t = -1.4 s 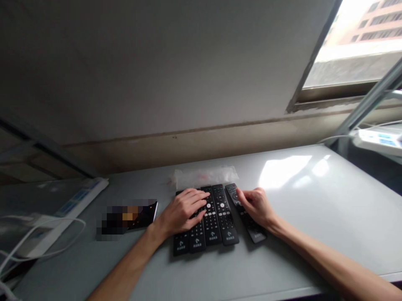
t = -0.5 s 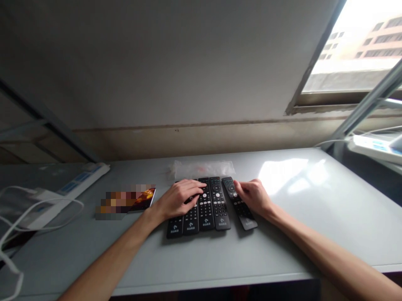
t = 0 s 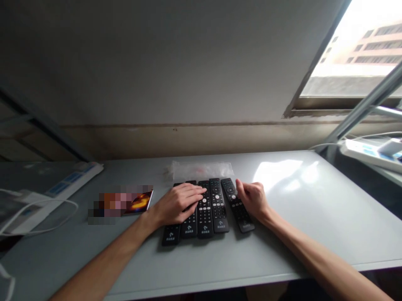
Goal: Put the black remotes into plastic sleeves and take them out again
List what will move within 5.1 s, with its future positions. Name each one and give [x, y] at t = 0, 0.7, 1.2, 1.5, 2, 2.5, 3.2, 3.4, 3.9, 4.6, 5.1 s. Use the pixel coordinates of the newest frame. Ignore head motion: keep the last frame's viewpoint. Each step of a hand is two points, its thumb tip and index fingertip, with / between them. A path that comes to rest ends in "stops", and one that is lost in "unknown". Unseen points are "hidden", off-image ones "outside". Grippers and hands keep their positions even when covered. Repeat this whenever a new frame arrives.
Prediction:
left hand: [196, 203]/[205, 201] [195, 204]/[204, 202] [195, 206]/[206, 203] [194, 208]/[204, 204] [195, 207]/[205, 206] [196, 209]/[204, 207] [194, 209]/[203, 207] [195, 209]/[203, 207] [195, 204]/[202, 205] [188, 202]/[196, 203] [191, 205]/[198, 206]
right hand: [235, 181]/[247, 199] [235, 178]/[247, 196] [237, 178]/[247, 197] [242, 179]/[245, 200] [240, 180]/[247, 200] [241, 175]/[251, 190] [242, 173]/[251, 189] [241, 173]/[251, 188] [231, 182]/[236, 190] [232, 182]/[230, 181] [234, 180]/[232, 179]

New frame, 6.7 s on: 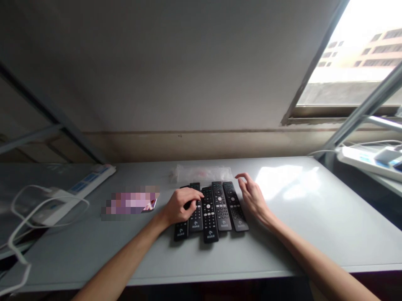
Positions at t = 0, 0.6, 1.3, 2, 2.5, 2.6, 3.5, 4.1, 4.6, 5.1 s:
black remote control: [235, 207] [237, 209] [239, 215] [245, 226] stops
clear plastic sleeve: [204, 174] [204, 174] [204, 174] [204, 174] [204, 174] [204, 174] [204, 174] [204, 174] [209, 177] [223, 173]
left hand: [196, 203]/[201, 204] [195, 189]/[194, 199] [195, 203]/[193, 207] [190, 194]/[193, 201] [192, 194]/[195, 201] [192, 193]/[194, 200] [205, 189]/[199, 164] [195, 182]/[199, 168] [196, 186]/[207, 177] [201, 184]/[202, 187]
right hand: [239, 179]/[236, 181] [234, 186]/[230, 185] [236, 189]/[231, 189] [234, 185]/[227, 182] [225, 178]/[221, 169] [226, 177]/[222, 170] [224, 204]/[223, 180] [230, 191]/[226, 173] [235, 184]/[233, 185] [254, 173]/[256, 173]

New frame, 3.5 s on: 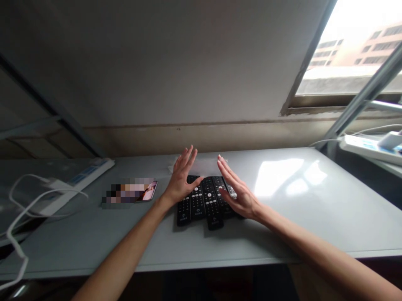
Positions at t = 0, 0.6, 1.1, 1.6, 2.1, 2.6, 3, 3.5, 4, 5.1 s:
clear plastic sleeve: [202, 166] [202, 166] [208, 168] [222, 162] [204, 162] [217, 167] [208, 178] [206, 175] [203, 172] [194, 175]
left hand: [203, 177]/[196, 150] [192, 171]/[196, 156] [194, 175]/[205, 166] [198, 171]/[200, 175] [205, 176]/[208, 174] [212, 183]/[213, 186] [205, 179]/[209, 160] [184, 177]/[203, 158] [192, 176]/[206, 161] [206, 180]/[210, 180]
right hand: [221, 189]/[220, 162] [228, 178]/[223, 158] [233, 171]/[231, 172] [252, 158]/[254, 159] [220, 184]/[216, 176] [221, 181]/[219, 183] [230, 181]/[220, 189] [235, 166]/[226, 159] [222, 179]/[224, 169] [215, 191]/[215, 190]

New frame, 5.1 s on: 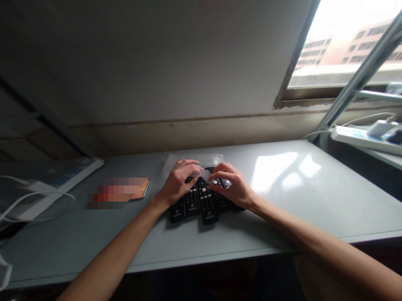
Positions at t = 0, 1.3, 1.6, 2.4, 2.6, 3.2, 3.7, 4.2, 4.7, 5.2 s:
black remote control: [231, 194] [231, 194] [231, 194] [237, 193] [244, 181] [235, 164] [222, 174] [220, 167] [205, 170] [213, 164]
clear plastic sleeve: [187, 171] [189, 172] [189, 172] [186, 170] [191, 163] [189, 165] [189, 168] [191, 169] [189, 167] [193, 164]
left hand: [199, 175]/[203, 174] [195, 176]/[210, 168] [204, 180]/[207, 177] [202, 174]/[206, 171] [208, 167]/[213, 165] [209, 169]/[213, 168] [211, 174]/[214, 171] [205, 169]/[207, 167] [214, 171]/[224, 162] [203, 163]/[205, 156]
right hand: [209, 185]/[208, 184] [209, 189]/[199, 185] [206, 191]/[197, 184] [228, 184]/[229, 172] [233, 176]/[233, 165] [229, 161]/[225, 157] [222, 168]/[225, 174] [231, 158]/[236, 159] [219, 173]/[227, 171] [231, 154]/[243, 161]

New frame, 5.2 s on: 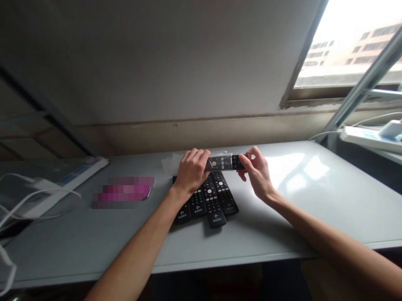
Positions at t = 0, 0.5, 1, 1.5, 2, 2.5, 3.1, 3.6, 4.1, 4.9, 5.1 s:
black remote control: [221, 163] [193, 169] [181, 166] [183, 166] [214, 160] [253, 159] [259, 176] stops
clear plastic sleeve: [200, 164] [203, 168] [191, 163] [190, 164] [218, 158] [258, 149] [259, 170] stops
clear plastic sleeve: hidden hidden hidden hidden hidden [199, 159] [199, 159] [199, 159] [204, 160] [210, 157] [221, 153]
left hand: [208, 163]/[210, 155] [210, 169]/[212, 168] [198, 163]/[201, 163] [201, 167]/[205, 166] [207, 167]/[213, 148] [222, 170]/[225, 155] [214, 172]/[219, 173] [215, 175]/[220, 177] [215, 168]/[220, 159] [198, 160]/[204, 156] [205, 158]/[205, 161]
right hand: [239, 153]/[250, 161] [224, 176]/[223, 184] [227, 164]/[226, 151] [225, 158]/[220, 159] [244, 150]/[247, 141] [257, 141]/[250, 149] [245, 171]/[236, 149] [233, 171]/[218, 158] [233, 170]/[221, 159] [234, 162]/[232, 166] [249, 150]/[251, 150]

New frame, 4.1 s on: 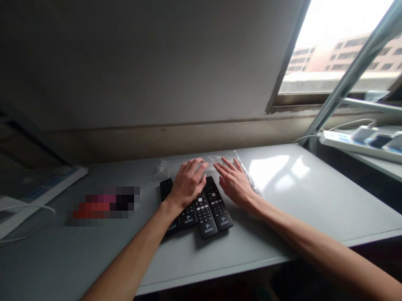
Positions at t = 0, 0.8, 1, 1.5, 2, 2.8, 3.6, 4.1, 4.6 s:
clear plastic sleeve: [193, 166] [199, 164] [210, 160] [201, 161] [212, 159] [197, 171] [191, 172] stops
left hand: [204, 175]/[209, 166] [187, 167]/[193, 163] [193, 165]/[194, 168] [197, 161]/[198, 173] [214, 181]/[211, 182] [188, 166]/[192, 167] [200, 177]/[201, 180] [207, 180]/[213, 169] [198, 175]/[208, 173]
right hand: [222, 176]/[211, 165] [221, 170]/[220, 174] [236, 158]/[238, 158] [218, 178]/[210, 159] [213, 184]/[202, 175] [223, 175]/[218, 181] [222, 179]/[216, 183] [217, 178]/[212, 181] [223, 175]/[219, 180]

